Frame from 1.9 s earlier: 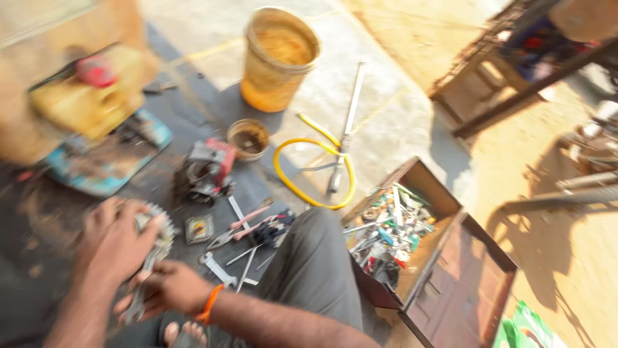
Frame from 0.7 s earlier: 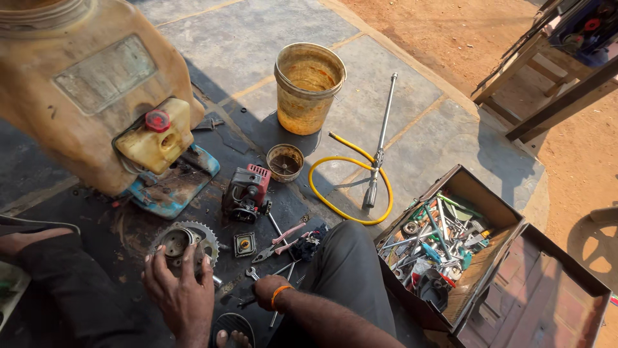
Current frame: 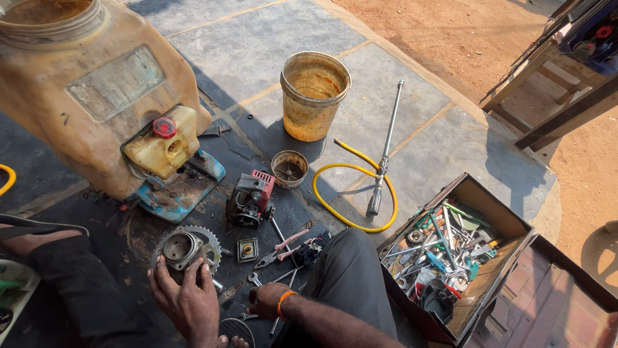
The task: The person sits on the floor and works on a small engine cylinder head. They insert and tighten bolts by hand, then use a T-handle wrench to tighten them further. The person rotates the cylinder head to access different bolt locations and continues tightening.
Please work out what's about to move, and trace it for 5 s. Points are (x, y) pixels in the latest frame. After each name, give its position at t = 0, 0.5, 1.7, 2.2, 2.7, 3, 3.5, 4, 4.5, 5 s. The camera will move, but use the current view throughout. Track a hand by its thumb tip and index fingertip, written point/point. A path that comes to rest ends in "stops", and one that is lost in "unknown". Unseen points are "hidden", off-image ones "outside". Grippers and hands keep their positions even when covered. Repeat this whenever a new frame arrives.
metal engine cylinder head: (183, 251) (193, 245) (200, 241) stops
left hand: (207, 268)/(198, 264) (215, 259)/(204, 260) (226, 252)/(211, 255) (226, 250)/(213, 252) (224, 252)/(209, 258) (214, 271)/(192, 269) (204, 271)/(197, 268) (207, 274)/(200, 270) (217, 266)/(205, 275) (208, 275)/(203, 271)
right hand: (246, 312)/(254, 303) (256, 305)/(262, 296) (265, 301)/(271, 292) (265, 300)/(271, 290) (264, 301)/(271, 291) (263, 303)/(269, 293) (264, 303)/(270, 294) (269, 307)/(276, 297) (271, 304)/(278, 298) (217, 260)/(231, 250)

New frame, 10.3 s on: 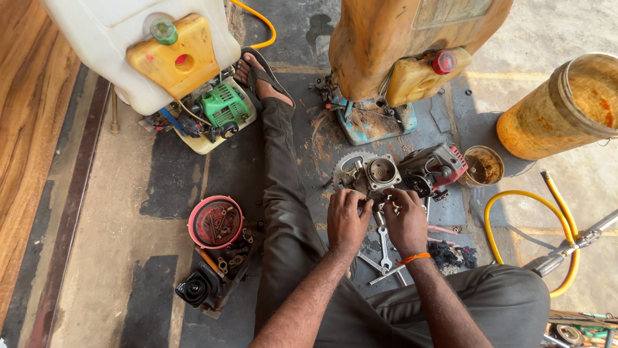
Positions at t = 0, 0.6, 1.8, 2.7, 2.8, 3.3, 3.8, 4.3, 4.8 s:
handful of small bolts: (395, 207) (392, 204) (396, 213) (388, 239) (386, 237) (374, 240) stops
left hand: (370, 202)/(361, 196) (370, 202)/(360, 194) (368, 202)/(360, 196) (364, 200)/(355, 192) (366, 202)/(356, 197) (350, 183)/(343, 168) (346, 180)/(340, 170) stops
right hand: (385, 201)/(388, 192) (381, 201)/(392, 194) (399, 210)/(394, 212) (394, 222)/(377, 224) (394, 220)/(376, 223) (383, 223)/(361, 230) stops

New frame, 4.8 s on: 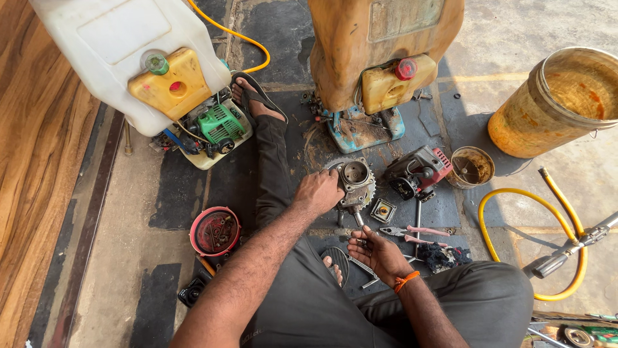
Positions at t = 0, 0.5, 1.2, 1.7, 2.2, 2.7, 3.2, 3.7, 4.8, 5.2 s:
left hand: (337, 188)/(328, 181) (337, 185)/(328, 182) (341, 185)/(331, 180) (337, 184)/(328, 179) (336, 182)/(327, 192) (336, 183)/(327, 193) (337, 186)/(328, 189) (337, 187)/(330, 178) stops

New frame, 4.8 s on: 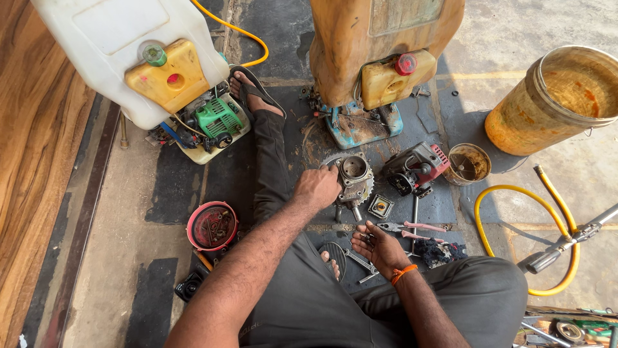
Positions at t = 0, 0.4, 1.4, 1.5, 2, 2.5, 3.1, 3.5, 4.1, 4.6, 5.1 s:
handful of small bolts: (369, 239) (371, 240) (370, 240) (371, 240) (371, 240) (371, 240) (330, 233) (336, 236) (328, 248) stops
left hand: (335, 182)/(327, 172) (337, 180)/(327, 175) (338, 182)/(329, 176) (338, 181)/(328, 183) (335, 178)/(328, 171) (338, 176)/(330, 171) (322, 214)/(340, 218) (323, 209)/(353, 215) (316, 218)/(344, 228) (325, 225)/(337, 234) (326, 226)/(337, 236)
right hand: (369, 222)/(359, 230) (372, 223)/(362, 230) (371, 224)/(361, 232) (370, 224)/(361, 232) (371, 224)/(361, 232) (371, 224)/(362, 232) (355, 218)/(342, 217) (378, 180)/(378, 177) (374, 163)/(380, 157) (361, 205)/(372, 205) (358, 202)/(367, 201)

